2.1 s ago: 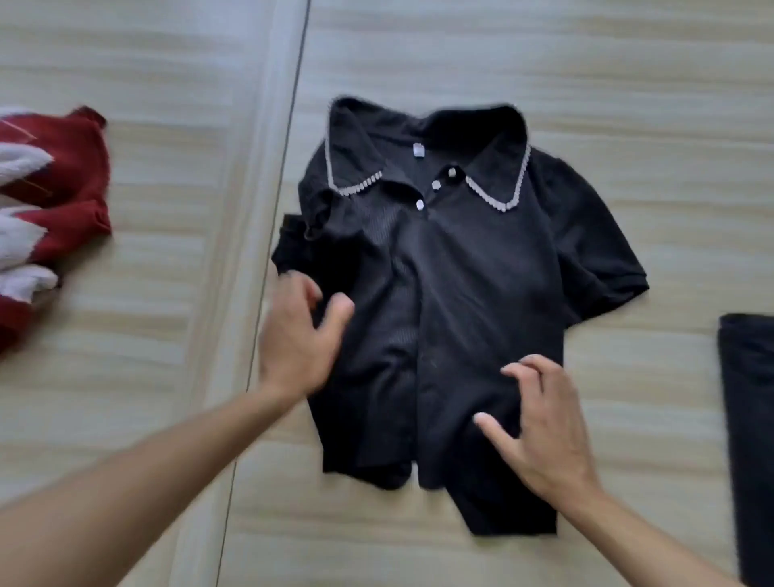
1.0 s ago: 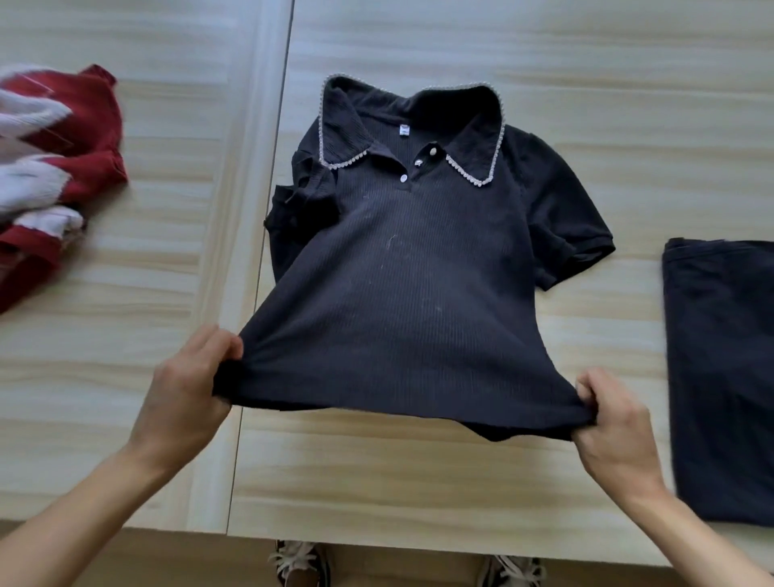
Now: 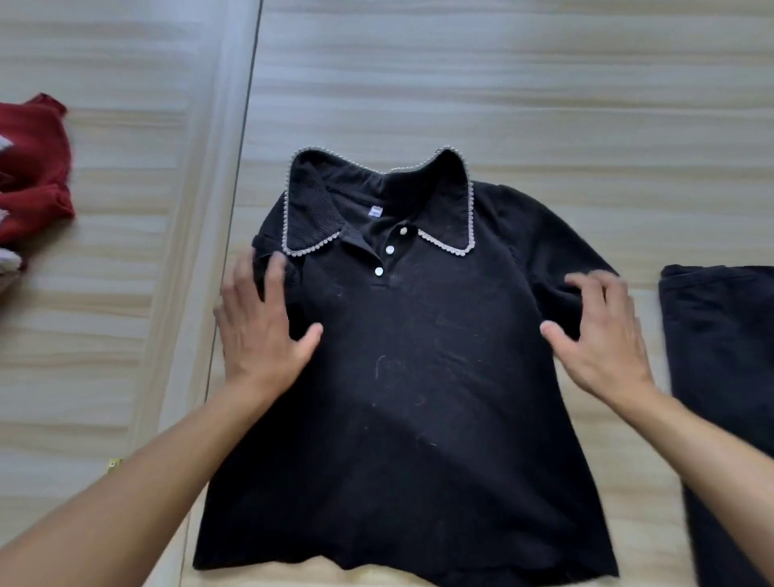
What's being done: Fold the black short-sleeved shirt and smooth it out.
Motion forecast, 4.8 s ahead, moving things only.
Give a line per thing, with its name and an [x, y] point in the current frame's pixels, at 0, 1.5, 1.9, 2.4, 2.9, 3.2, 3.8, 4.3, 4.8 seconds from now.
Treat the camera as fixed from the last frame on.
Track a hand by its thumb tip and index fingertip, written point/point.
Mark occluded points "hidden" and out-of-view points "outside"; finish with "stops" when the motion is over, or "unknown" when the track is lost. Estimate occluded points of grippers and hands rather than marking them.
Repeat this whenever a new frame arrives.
black short-sleeved collared shirt: [411, 375] [396, 353] [385, 363] [382, 383] [382, 347] [338, 340] [335, 330] [310, 343] [360, 351]
left hand: [307, 325]/[278, 271] [531, 323]/[511, 263] [407, 331]/[409, 305] [481, 283]/[478, 234] [164, 293]/[146, 304] [135, 273]/[139, 290] [199, 224]/[192, 233] [267, 252]/[273, 210] [308, 296]/[303, 242]
right hand: [544, 323]/[566, 281] [568, 267]/[585, 241] [487, 286]/[486, 247] [516, 404]/[545, 368] [249, 254]/[226, 210] [194, 221]/[193, 221] [230, 295]/[254, 245] [326, 264]/[354, 228] [410, 265]/[423, 226]

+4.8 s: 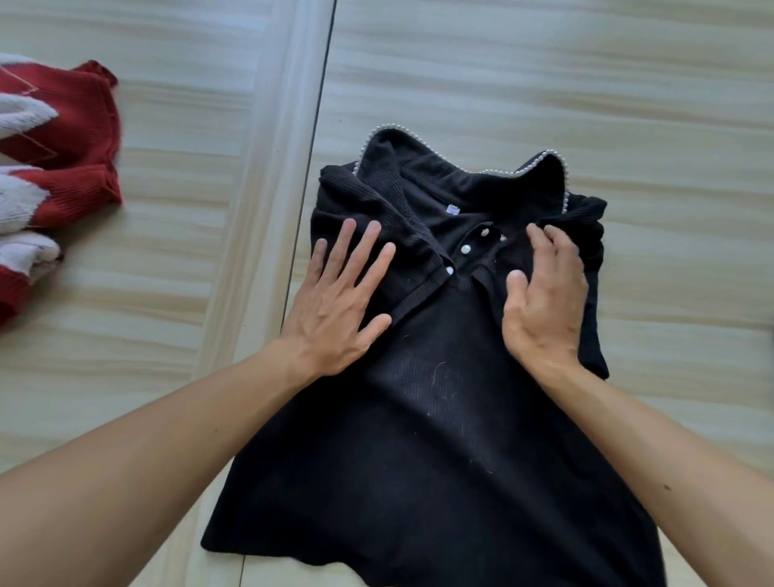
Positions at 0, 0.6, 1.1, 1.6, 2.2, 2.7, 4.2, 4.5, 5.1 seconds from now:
black short-sleeved collared shirt: [447, 381] [451, 376] [494, 427] [457, 475] [445, 455] [387, 481] [338, 436] [349, 460] outside
left hand: [389, 314]/[384, 251] [400, 227]/[408, 146] [393, 278]/[384, 251] [408, 481]/[397, 406] [487, 535]/[476, 416] [329, 429]/[358, 393] [365, 336]/[356, 282] [343, 366]/[326, 343] outside
right hand: [506, 286]/[522, 242] [522, 246]/[518, 190] [641, 324]/[674, 316] [496, 508]/[519, 439] [566, 491]/[640, 476] [379, 528]/[426, 414] [361, 443]/[408, 382] [370, 486]/[422, 468] outside

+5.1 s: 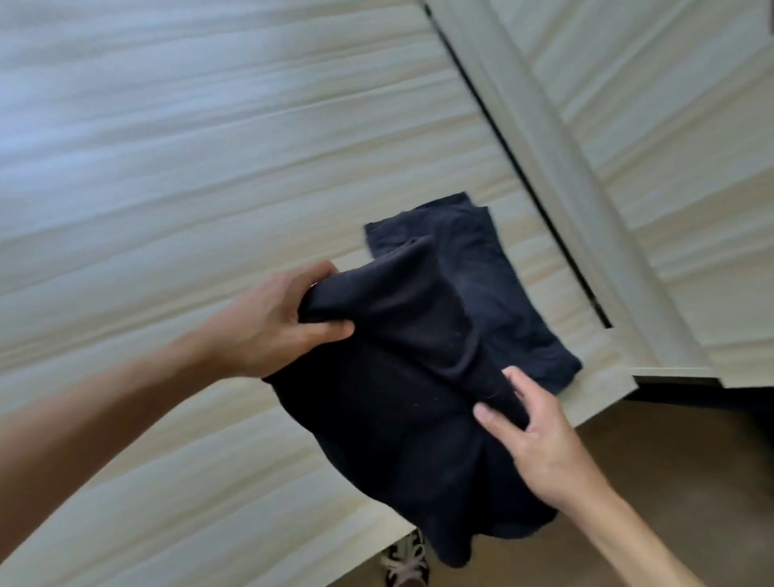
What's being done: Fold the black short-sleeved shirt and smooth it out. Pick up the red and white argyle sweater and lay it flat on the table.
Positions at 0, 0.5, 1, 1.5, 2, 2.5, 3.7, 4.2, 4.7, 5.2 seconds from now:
black short-sleeved collared shirt: [405, 399] [477, 337] [468, 324] stops
left hand: [349, 324]/[341, 304] [433, 262]/[421, 255] [475, 328]/[472, 271] [346, 314]/[338, 242] outside outside unknown
right hand: [469, 406]/[473, 394] [524, 382]/[519, 373] [473, 348]/[519, 308] [356, 339]/[398, 270] outside outside unknown

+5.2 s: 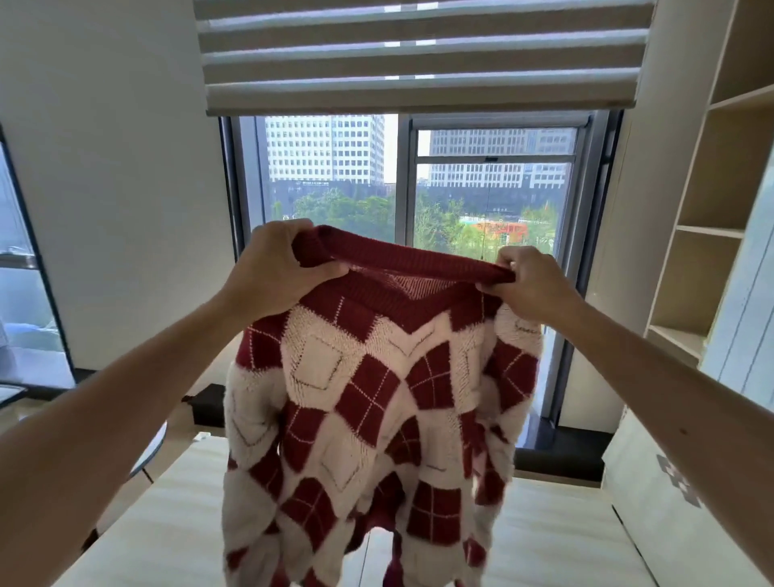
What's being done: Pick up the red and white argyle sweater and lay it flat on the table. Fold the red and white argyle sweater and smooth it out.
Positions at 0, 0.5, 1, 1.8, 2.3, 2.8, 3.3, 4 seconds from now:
red and white argyle sweater: [381, 424] [382, 462] [385, 550] outside outside outside outside outside
left hand: [345, 266]/[330, 255] [278, 319]/[273, 317] [247, 490]/[259, 473] outside/[338, 577] outside outside outside outside
right hand: [474, 286]/[497, 283] [471, 330]/[475, 331] [485, 488]/[492, 496] [389, 583]/[405, 558] outside outside outside outside

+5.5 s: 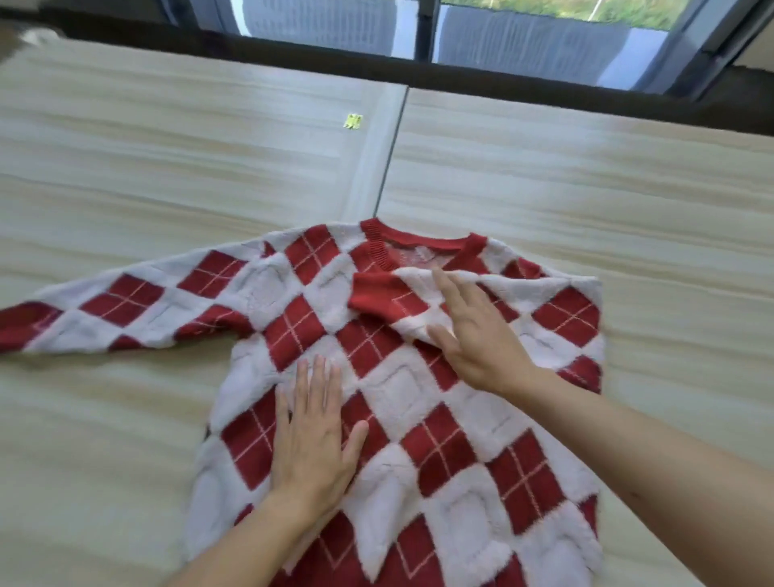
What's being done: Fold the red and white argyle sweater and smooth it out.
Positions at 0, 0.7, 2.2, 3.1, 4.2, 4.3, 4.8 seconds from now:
red and white argyle sweater: [405, 418] [374, 406] [413, 431] [437, 417] [402, 502] [403, 499] [551, 558]
left hand: [363, 427]/[333, 372] [80, 329]/[73, 353] [393, 323]/[374, 276] [393, 291]/[363, 265] [306, 462]/[235, 407] [296, 447]/[244, 428] [507, 505]/[506, 440]
right hand: [430, 324]/[441, 272] [368, 368]/[408, 331] [479, 336]/[508, 283] [587, 323]/[619, 313] [531, 520]/[629, 485] [544, 517]/[619, 498] outside

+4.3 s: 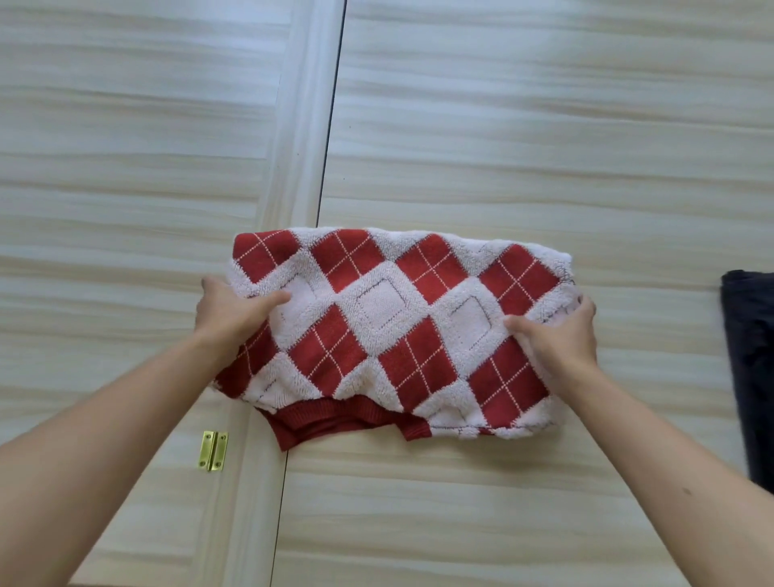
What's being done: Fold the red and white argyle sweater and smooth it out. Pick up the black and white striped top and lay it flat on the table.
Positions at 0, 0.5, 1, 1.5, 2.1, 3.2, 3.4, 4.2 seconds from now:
red and white argyle sweater: [389, 333] [499, 324] outside outside outside hidden hidden hidden
left hand: [289, 292]/[242, 289] [454, 264]/[451, 216] outside outside outside outside [6, 402]/[11, 393] outside
right hand: [501, 318]/[565, 303] [644, 358]/[638, 339] outside outside outside outside outside [271, 345]/[281, 319]

